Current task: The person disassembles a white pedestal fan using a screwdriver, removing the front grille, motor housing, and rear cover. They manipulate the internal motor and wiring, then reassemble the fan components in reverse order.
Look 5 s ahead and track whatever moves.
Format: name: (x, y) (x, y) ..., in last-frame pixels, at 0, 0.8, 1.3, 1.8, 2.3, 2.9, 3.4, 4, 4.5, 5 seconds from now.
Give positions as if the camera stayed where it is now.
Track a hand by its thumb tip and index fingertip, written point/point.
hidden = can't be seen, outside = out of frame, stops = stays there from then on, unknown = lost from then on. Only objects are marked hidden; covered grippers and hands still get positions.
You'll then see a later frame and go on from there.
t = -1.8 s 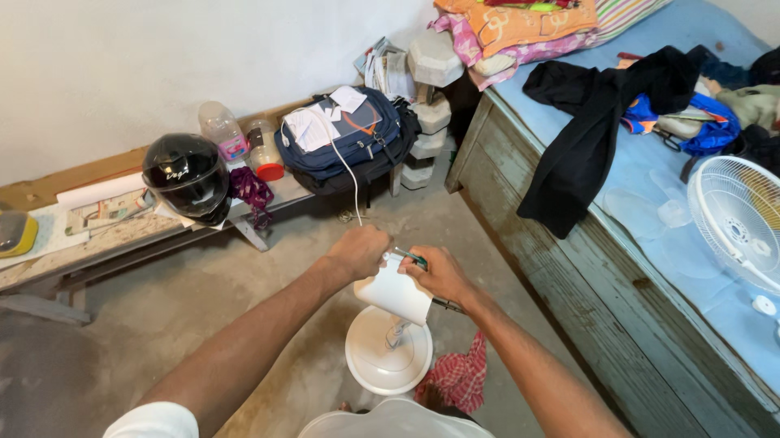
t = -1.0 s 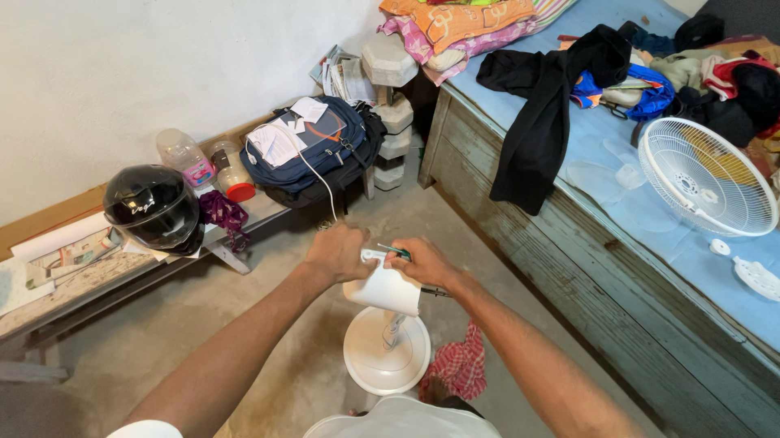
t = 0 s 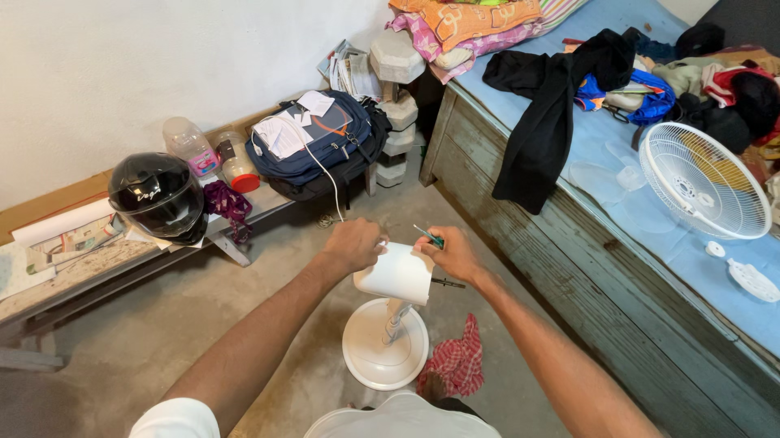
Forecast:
green-handled screwdriver: (431, 237) (436, 232) (442, 230) (449, 231) (449, 230) (484, 248) (667, 281) outside (739, 261) (513, 209)
white cylindrical motor cover: (394, 273) (392, 279) (392, 277) (393, 267) (393, 267) (393, 267) (393, 267) (393, 267) (393, 267) (358, 254)
small white oscillation knob: (381, 245) (380, 245) (383, 246) (378, 243) (374, 241) (424, 217) (617, 267) (705, 249) (679, 224) (679, 224)
left hand: (382, 255)/(381, 243) (386, 259)/(376, 242) (369, 260)/(390, 251) (372, 247)/(381, 243) (379, 253)/(365, 243) (415, 225)/(421, 225) (621, 267)/(616, 265) (711, 248)/(699, 249) (649, 255)/(633, 225) (346, 242)/(310, 275)
right hand: (420, 247)/(420, 247) (422, 242)/(428, 241) (426, 241)/(431, 241) (432, 238)/(438, 240) (433, 238)/(437, 240) (462, 251)/(462, 253) (644, 268)/(639, 267) outside (725, 250)/(723, 252) (504, 214)/(503, 220)

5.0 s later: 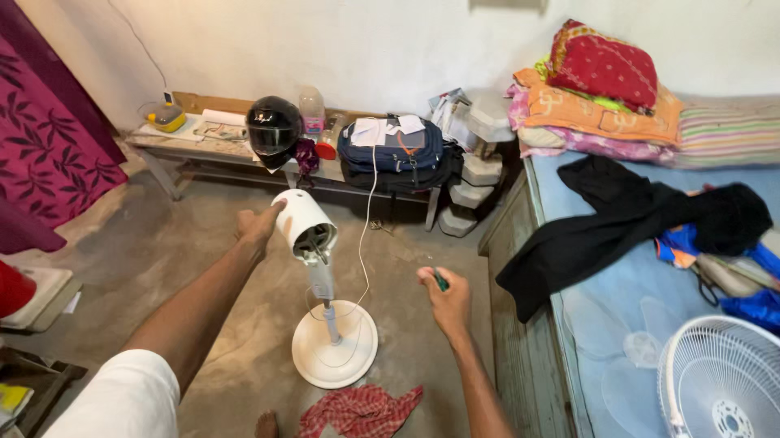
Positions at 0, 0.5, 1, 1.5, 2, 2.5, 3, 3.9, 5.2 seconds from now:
green-handled screwdriver: (439, 277) (364, 221) (465, 259) outside outside (664, 403) (345, 246) (367, 171) (327, 255)
white cylindrical motor cover: (303, 223) (322, 218) (333, 131) outside outside outside hidden hidden hidden
left hand: (287, 200)/(258, 210) (318, 202)/(314, 223) (341, 142)/(325, 124) outside outside (654, 392)/(658, 381) (272, 247)/(276, 249) (299, 155)/(304, 163) (392, 227)/(392, 235)
right hand: (421, 272)/(423, 281) (349, 217)/(356, 225) (452, 247)/(452, 251) outside outside (655, 391)/(622, 388) (325, 246)/(328, 237) (356, 167)/(359, 172) (341, 248)/(338, 257)

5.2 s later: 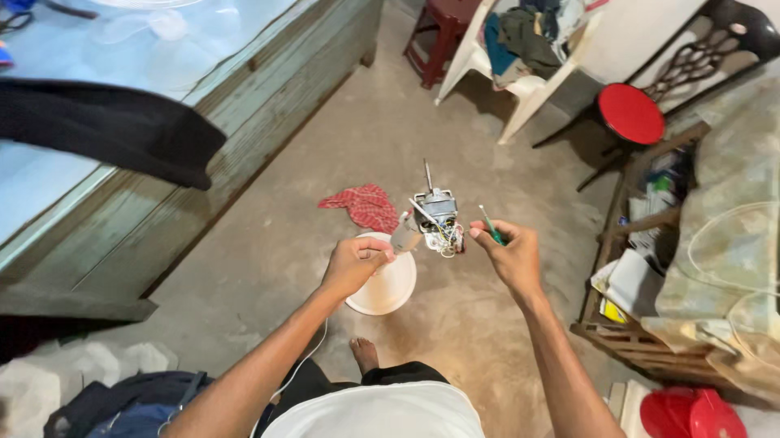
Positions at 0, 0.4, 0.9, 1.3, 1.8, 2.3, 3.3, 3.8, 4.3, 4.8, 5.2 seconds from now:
green-handled screwdriver: (492, 227) (466, 237) (457, 245) (457, 239) (453, 240) (471, 259) (461, 282) (444, 264) (448, 266) (450, 267) (451, 261)
left hand: (389, 258)/(390, 255) (392, 259)/(397, 253) (386, 250)/(393, 247) (386, 252)/(392, 247) (382, 252)/(389, 247) (381, 252)/(387, 249) (392, 250)/(399, 249) (388, 244)/(395, 244) (386, 244)/(395, 243) (386, 245)/(395, 245) (391, 240)/(400, 240)
right hand: (474, 231)/(476, 230) (459, 238)/(459, 232) (458, 253)/(456, 242) (460, 247)/(458, 237) (457, 246)/(456, 241) (464, 257)/(483, 249) (458, 285)/(465, 275) (443, 270)/(450, 264) (448, 276)/(453, 267) (453, 277)/(457, 267) (453, 267)/(457, 260)

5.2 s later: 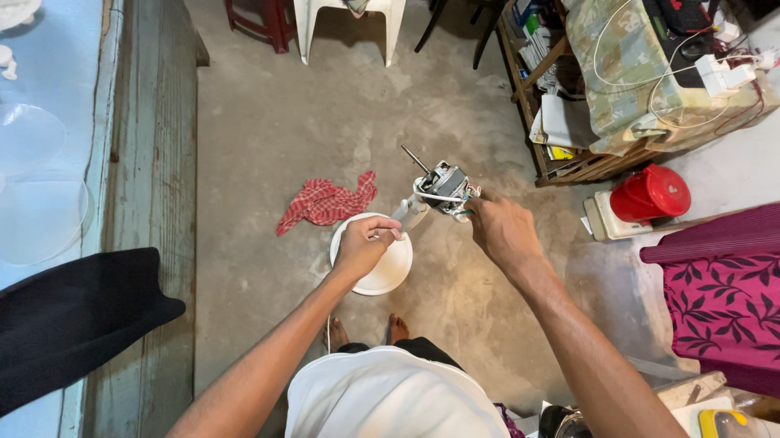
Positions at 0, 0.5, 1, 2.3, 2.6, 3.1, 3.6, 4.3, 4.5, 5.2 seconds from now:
green-handled screwdriver: (464, 212) (463, 206) (472, 203) (488, 203) (491, 208) (483, 204) (487, 201) (482, 209) (478, 213) (461, 198)
left hand: (395, 234)/(399, 226) (390, 227)/(399, 224) (388, 226)/(395, 221) (380, 199)/(388, 193) (380, 197)/(387, 191) (380, 200)/(388, 194) (383, 201)/(391, 193) (384, 208)/(393, 202) stops
right hand: (471, 216)/(468, 207) (460, 210)/(468, 197) (464, 197)/(489, 208) (478, 211)/(485, 197) (490, 215)/(498, 210) (470, 209)/(484, 197) (483, 209)/(497, 207) (484, 216)/(486, 198) (486, 218)/(487, 208) (456, 196)/(477, 193)

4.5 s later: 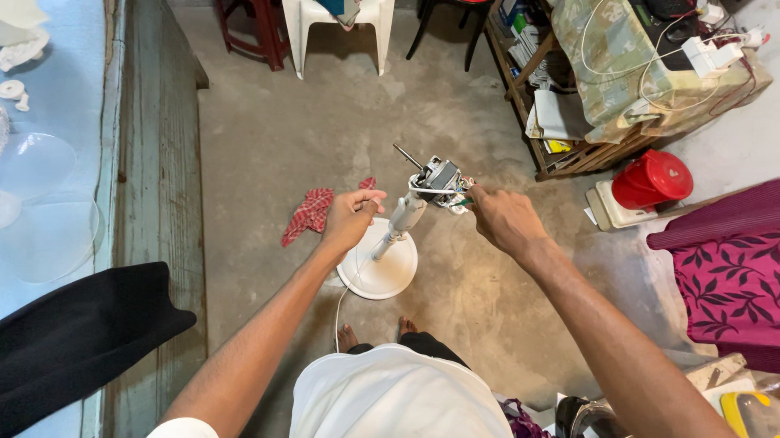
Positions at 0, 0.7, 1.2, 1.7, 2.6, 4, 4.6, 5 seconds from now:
green-handled screwdriver: (464, 202) (448, 189) (462, 193) (460, 186) (461, 190) (469, 190) hidden hidden
left hand: (375, 202)/(384, 197) (377, 200)/(385, 196) (375, 201)/(383, 196) (373, 201)/(382, 195) (376, 198)/(384, 192) (390, 207)/(398, 201) (397, 209)/(404, 202) (396, 210)/(405, 203)
right hand: (472, 206)/(473, 197) (442, 187)/(463, 183) (465, 199)/(469, 192) (454, 186)/(479, 198) (468, 197)/(479, 197) (483, 205)/(467, 203) (470, 206)/(475, 207) (453, 196)/(468, 204)

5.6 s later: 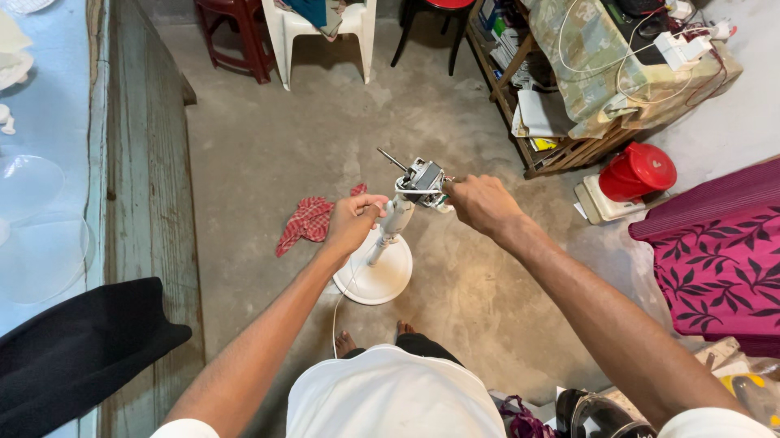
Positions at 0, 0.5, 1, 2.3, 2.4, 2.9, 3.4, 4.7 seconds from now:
green-handled screwdriver: (446, 183) (438, 192) (476, 230) (461, 208) (461, 202) (455, 191) (453, 189) (465, 183)
left hand: (377, 206)/(386, 201) (380, 210)/(389, 204) (412, 217)/(415, 219) (423, 208)/(426, 212) (421, 208)/(426, 209) (411, 207)/(417, 208) (408, 206)/(414, 206) (407, 204)/(412, 201)
right hand: (452, 200)/(450, 194) (439, 200)/(450, 198) (486, 199)/(478, 212) (438, 203)/(438, 201) (439, 196)/(438, 194) (434, 186)/(434, 186) (430, 183)/(430, 188) (438, 183)/(448, 171)

